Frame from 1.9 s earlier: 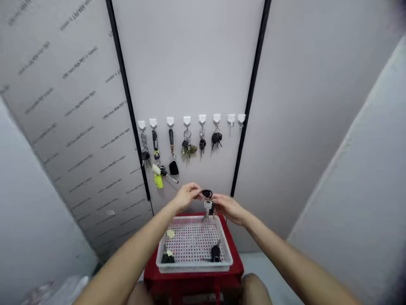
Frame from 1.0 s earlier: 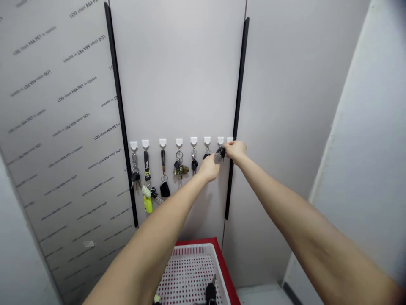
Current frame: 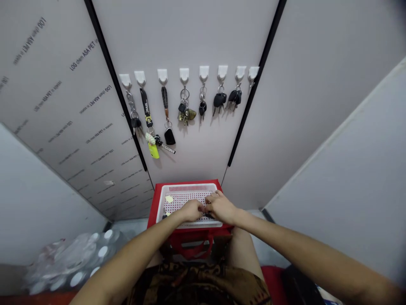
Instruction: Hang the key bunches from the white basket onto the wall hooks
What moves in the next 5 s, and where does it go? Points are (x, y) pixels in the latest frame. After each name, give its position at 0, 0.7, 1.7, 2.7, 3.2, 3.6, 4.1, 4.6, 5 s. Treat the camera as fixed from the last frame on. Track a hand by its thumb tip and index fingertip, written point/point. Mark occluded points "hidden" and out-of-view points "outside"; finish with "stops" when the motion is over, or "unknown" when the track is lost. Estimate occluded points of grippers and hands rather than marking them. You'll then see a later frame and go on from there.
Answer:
key bunch with black lanyard and neon yellow tag: (152, 139) (152, 139) (152, 139) (151, 139) (122, 114) (151, 156) (182, 200) stops
black key fob with braided strap: (169, 134) (169, 134) (169, 134) (168, 132) (178, 135) (189, 169) (201, 203) stops
key bunch with brass ornament: (186, 113) (186, 113) (186, 113) (186, 113) (186, 113) (186, 113) (181, 108) (177, 94) (190, 184)
bunch of dark-headed keys: (209, 212) (239, 122) (247, 99) stops
left hand: (201, 215)/(206, 216) (238, 135)/(235, 123) (190, 133)/(177, 113) (147, 119)/(135, 114) (114, 69)/(113, 75) unknown
right hand: (210, 214)/(208, 215) (247, 110)/(247, 112) (203, 134)/(206, 110) (159, 111)/(161, 111) (158, 112)/(164, 120) unknown

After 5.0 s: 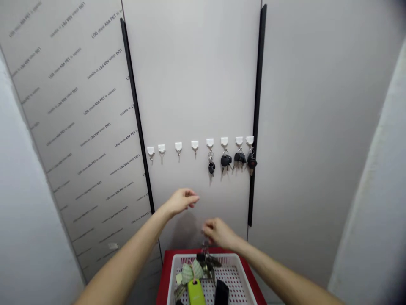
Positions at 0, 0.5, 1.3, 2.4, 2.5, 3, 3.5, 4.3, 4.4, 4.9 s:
key bunch with black lanyard and neon yellow tag: (194, 283) (194, 283) (194, 283) (194, 283) (194, 283) (196, 291) (191, 293) (191, 293) (191, 293) (190, 284)
key bunch with brass ornament: (207, 260) (225, 272) hidden hidden hidden hidden hidden hidden hidden hidden
small black key bunch with clip: (212, 167) (209, 157) hidden hidden hidden hidden hidden hidden hidden hidden
bunch of large black-headed keys: (226, 161) (232, 150) hidden hidden hidden hidden hidden hidden hidden hidden
bunch of dark-headed keys: (252, 161) hidden hidden (252, 154) (258, 154) (260, 135) (223, 276) hidden hidden hidden
left hand: (199, 198)/(197, 200) (208, 156)/(209, 155) (203, 265)/(208, 255) (196, 286)/(203, 276) (196, 285)/(202, 276) (195, 279)/(195, 266) (194, 231)/(195, 239) (190, 201)/(195, 225) (194, 224)/(194, 243) (185, 266)/(188, 269)
right hand: (205, 222)/(205, 230) (230, 152)/(229, 147) (242, 165)/(247, 157) (255, 155)/(253, 156) (261, 147)/(256, 148) (257, 123)/(254, 123) (213, 251)/(219, 258) (210, 195)/(211, 220) (200, 216)/(205, 237) (195, 285)/(190, 262)

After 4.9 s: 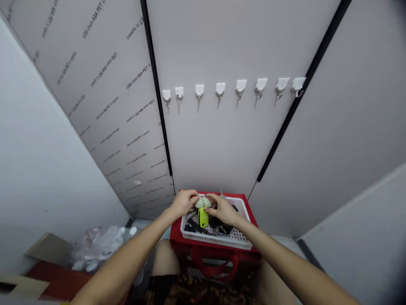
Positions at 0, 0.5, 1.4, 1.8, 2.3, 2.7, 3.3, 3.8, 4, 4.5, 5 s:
key bunch with black lanyard and neon yellow tag: (203, 210) (223, 183) (191, 168) (176, 142) (176, 141) (171, 145) stops
black key fob with braided strap: hidden hidden hidden hidden hidden hidden hidden hidden hidden (224, 188) (223, 163)
right hand: (206, 212)/(203, 198) (226, 176)/(221, 171) (185, 150)/(181, 148) (173, 125)/(173, 124) (171, 121)/(171, 124) (180, 140)/(178, 136) (227, 215)/(219, 207) (237, 226)/(226, 222) (236, 230)/(226, 222) (230, 189)/(231, 187) (228, 164)/(231, 161)

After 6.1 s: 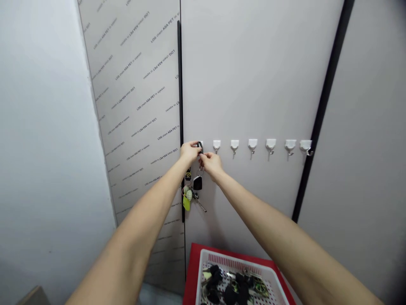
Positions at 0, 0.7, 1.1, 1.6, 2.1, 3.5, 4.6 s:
black key fob with braided strap: (198, 180) (200, 191) (199, 187) stops
key bunch with brass ornament: (257, 285) (257, 285) (257, 285) (257, 285) hidden (229, 225) (216, 171)
left hand: (200, 150)/(199, 143) (200, 168)/(200, 158) (219, 276)/(223, 264) (234, 286)/(239, 281) outside/(236, 293) (229, 210)/(230, 214) (219, 240)/(223, 233)

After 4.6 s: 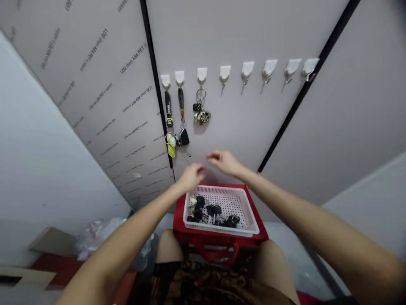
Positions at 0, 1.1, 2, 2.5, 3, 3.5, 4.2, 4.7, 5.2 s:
key bunch with long silver clasp: hidden (209, 174) (220, 104) (220, 114) stops
bunch of dark-headed keys: hidden hidden hidden hidden (223, 202) (226, 185) (224, 164) (245, 107) (241, 99)
left hand: (202, 174)/(206, 169) (213, 177)/(212, 171) (218, 101)/(218, 96) (213, 176)/(215, 168) (205, 202)/(206, 202) (223, 192)/(225, 186) (223, 162)/(221, 159) (233, 125)/(236, 113) (233, 135)/(235, 125)
right hand: (210, 159)/(206, 157) (218, 178)/(214, 173) (228, 76)/(227, 79) (224, 150)/(219, 146) (227, 205)/(225, 203) (229, 180)/(227, 181) (231, 162)/(227, 162) (252, 95)/(252, 99) (251, 91)/(248, 92)

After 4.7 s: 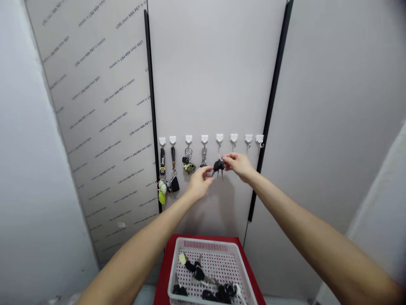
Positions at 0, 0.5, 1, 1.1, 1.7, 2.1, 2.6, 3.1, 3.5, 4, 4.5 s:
bunch of large black-headed keys: hidden hidden hidden hidden hidden hidden hidden hidden hidden (222, 253) (216, 240)
bunch of black and silver keys: (196, 270) (196, 270) (197, 267) (199, 263) (212, 228) (218, 222) (237, 166) (234, 157) stops
bunch of dark-headed keys: (219, 166) (218, 157) stops
left hand: (211, 180)/(213, 170) (213, 187)/(215, 178) (190, 269)/(191, 264) (194, 266)/(192, 265) (210, 236)/(211, 228) (216, 218)/(216, 223) (232, 181)/(233, 169) (233, 180)/(232, 168) (213, 288)/(216, 274) (212, 263)/(213, 267) (219, 228)/(220, 229)
right hand: (222, 159)/(223, 161) (223, 153)/(222, 153) (201, 272)/(200, 266) (205, 270)/(203, 268) (216, 230)/(212, 228) (220, 223)/(217, 221) (236, 160)/(235, 163) (239, 153)/(236, 151) (228, 277)/(222, 273) (223, 261)/(225, 263) (221, 230)/(221, 234)

